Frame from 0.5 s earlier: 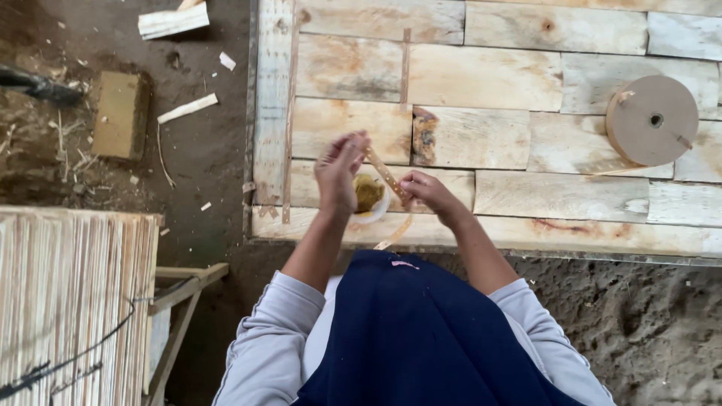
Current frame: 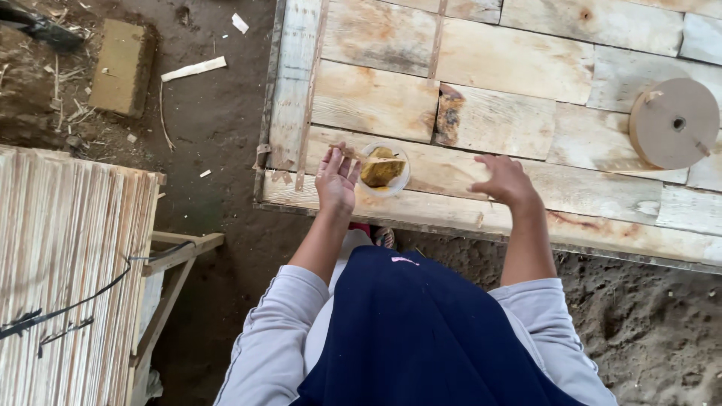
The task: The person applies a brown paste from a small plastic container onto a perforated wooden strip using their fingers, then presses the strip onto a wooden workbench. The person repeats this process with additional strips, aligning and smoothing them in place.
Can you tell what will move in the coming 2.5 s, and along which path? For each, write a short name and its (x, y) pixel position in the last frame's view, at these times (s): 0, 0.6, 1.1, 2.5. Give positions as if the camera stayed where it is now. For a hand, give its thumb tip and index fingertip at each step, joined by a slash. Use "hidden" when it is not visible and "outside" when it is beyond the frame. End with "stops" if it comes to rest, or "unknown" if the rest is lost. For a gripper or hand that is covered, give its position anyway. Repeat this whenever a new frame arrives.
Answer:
perforated brown tape strip: (389, 161) (417, 179) (346, 144) (439, 120)
left hand: (337, 149)/(335, 147) (347, 154)/(345, 153) (283, 97)/(281, 94) (439, 79)/(438, 76)
right hand: (468, 193)/(474, 163) (364, 197)/(373, 166) (372, 198)/(377, 168) (440, 150)/(432, 159)

